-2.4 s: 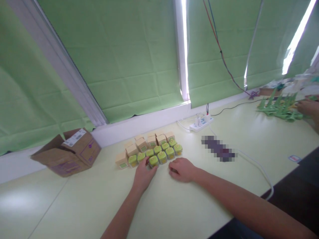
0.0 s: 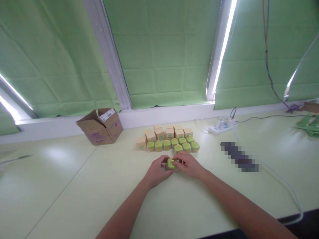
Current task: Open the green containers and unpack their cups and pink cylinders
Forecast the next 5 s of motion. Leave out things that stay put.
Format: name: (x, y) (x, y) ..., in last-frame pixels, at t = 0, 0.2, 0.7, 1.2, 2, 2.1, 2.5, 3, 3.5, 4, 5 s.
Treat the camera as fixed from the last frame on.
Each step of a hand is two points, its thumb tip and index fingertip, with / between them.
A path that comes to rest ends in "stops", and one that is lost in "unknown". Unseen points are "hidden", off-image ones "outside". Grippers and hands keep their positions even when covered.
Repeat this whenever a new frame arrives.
green container lid: (171, 163) (171, 163) (172, 163) (172, 162) (179, 156) (179, 157) (178, 164) stops
clear plastic cup: (168, 167) (168, 168) (168, 167) (167, 165) (167, 163) (166, 164) (164, 162) stops
pink cylinder: hidden hidden hidden hidden (175, 159) (176, 161) (176, 168) stops
small pale ring handle: hidden hidden hidden hidden (182, 152) (182, 152) (180, 159) (179, 161) stops
left hand: (173, 170)/(172, 161) (172, 171)/(172, 161) (173, 170)/(172, 160) (172, 170)/(171, 159) (168, 169)/(168, 160) (168, 168)/(167, 160) (163, 165)/(163, 155) (163, 166)/(162, 156) (164, 167)/(162, 155) (155, 159)/(155, 164) (155, 163)/(155, 165)
right hand: (174, 163)/(173, 162) (174, 163)/(172, 163) (175, 161)/(174, 163) (176, 160)/(174, 162) (182, 152)/(182, 157) (182, 153)/(182, 157) (181, 159)/(183, 164) (180, 160)/(181, 165) (179, 158)/(180, 164) (183, 153)/(183, 158) (180, 149)/(180, 145)

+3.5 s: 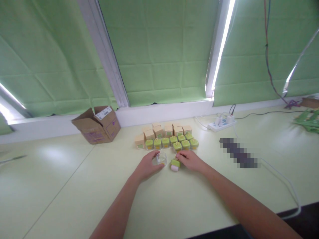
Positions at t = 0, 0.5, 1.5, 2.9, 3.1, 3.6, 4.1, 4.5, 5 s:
green container lid: (177, 145) (177, 145) (176, 146) (183, 145) (187, 148) (187, 162) stops
pink cylinder: hidden hidden hidden (181, 149) (185, 153) (187, 166) stops
left hand: (163, 165)/(160, 152) (153, 157)/(153, 162) (154, 161)/(154, 163) (157, 155)/(157, 153) (161, 160)/(163, 153) (163, 164)/(165, 155) (162, 162)/(163, 154) (160, 160)/(160, 151) (167, 165)/(167, 167)
right hand: (178, 156)/(179, 162) (181, 150)/(182, 155) (179, 147)/(178, 142) (186, 140)/(185, 144) (187, 143)/(187, 148) (186, 157)/(189, 160) (185, 156)/(189, 161) (184, 156)/(187, 161) (186, 166)/(188, 164)

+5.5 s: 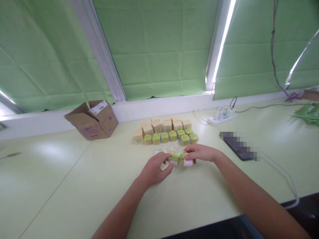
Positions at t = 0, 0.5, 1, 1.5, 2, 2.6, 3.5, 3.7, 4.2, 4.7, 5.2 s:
green container lid: (185, 157) (179, 161) (177, 162) (171, 156) (169, 157) (169, 158) (167, 159) (167, 158) (163, 159) (162, 160) (160, 162)
pink cylinder: (188, 163) (183, 168) (181, 168) (176, 160) (174, 160) (174, 160) (174, 158) (177, 153) (185, 154) stops
left hand: (171, 165)/(173, 159) (178, 171)/(180, 164) (177, 170)/(178, 166) (172, 161)/(171, 160) (172, 160)/(171, 161) (172, 161)/(170, 163) (170, 165)/(170, 155) (166, 165)/(166, 154) (162, 166)/(162, 158) (159, 167)/(160, 158) (160, 169)/(161, 157)
right hand: (184, 160)/(186, 161) (180, 164)/(180, 168) (177, 162)/(174, 162) (173, 168)/(171, 155) (171, 167)/(170, 159) (171, 164)/(171, 160) (172, 163)/(170, 154) (175, 157)/(173, 151) (183, 159)/(184, 155) (185, 163)/(184, 156) (184, 163)/(182, 154)

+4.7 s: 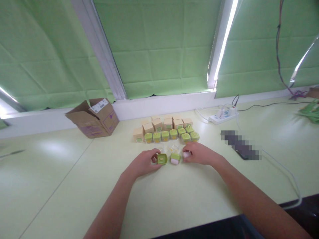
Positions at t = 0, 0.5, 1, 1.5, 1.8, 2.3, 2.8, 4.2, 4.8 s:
green container lid: (175, 157) (175, 157) (175, 157) (175, 157) (175, 155) (174, 159) (171, 155) (169, 158) (168, 158)
left hand: (160, 165)/(161, 156) (160, 168)/(161, 156) (162, 160)/(159, 153) (165, 159)/(165, 160) (167, 162)/(168, 155) (170, 166)/(174, 157) (169, 161)/(171, 156) (170, 163)/(171, 162) (171, 161)/(171, 155)
right hand: (185, 161)/(184, 155) (184, 162)/(183, 152) (178, 161)/(179, 151) (175, 161)/(176, 156) (177, 159)/(177, 155) (177, 161)/(176, 160) (175, 169)/(171, 151) (175, 165)/(174, 161) (176, 163)/(171, 157)

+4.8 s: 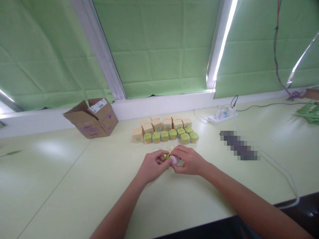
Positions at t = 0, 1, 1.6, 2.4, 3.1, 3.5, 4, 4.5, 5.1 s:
green container lid: (167, 158) (171, 161) (173, 170) (172, 171) (172, 171) (172, 171) (171, 167) (171, 165) (170, 164)
pink cylinder: (174, 160) (179, 151) (178, 154) (178, 157) hidden hidden hidden hidden hidden
small pale ring handle: hidden (170, 161) (172, 168) (172, 168) (172, 168) hidden hidden hidden hidden
left hand: (170, 161)/(170, 156) (167, 170)/(170, 162) (168, 176)/(168, 171) (168, 179)/(168, 168) (160, 157)/(157, 164) (149, 156)/(146, 161) (152, 159)/(150, 165) (157, 165)/(158, 169) (171, 172)/(171, 164)
right hand: (175, 163)/(171, 158) (180, 155)/(178, 149) (178, 159)/(175, 152) (179, 162)/(177, 155) (178, 159)/(178, 159) (175, 166)/(177, 166) (173, 168)/(177, 168) (174, 166)/(176, 167) (174, 165)/(174, 166)

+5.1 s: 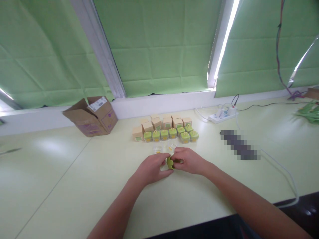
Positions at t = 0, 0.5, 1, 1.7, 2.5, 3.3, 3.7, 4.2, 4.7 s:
left hand: (170, 171)/(170, 163) (170, 171)/(171, 162) (169, 173)/(170, 166) (169, 172)/(170, 164) (170, 173)/(170, 161) (168, 169)/(167, 158) (161, 166)/(162, 155) stops
right hand: (173, 164)/(174, 165) (173, 165)/(177, 168) (174, 166)/(177, 169) (177, 166)/(177, 168) (187, 167)/(185, 166) (183, 170)/(184, 168) (182, 171)/(184, 168) (180, 156)/(188, 162) (180, 156)/(184, 161)

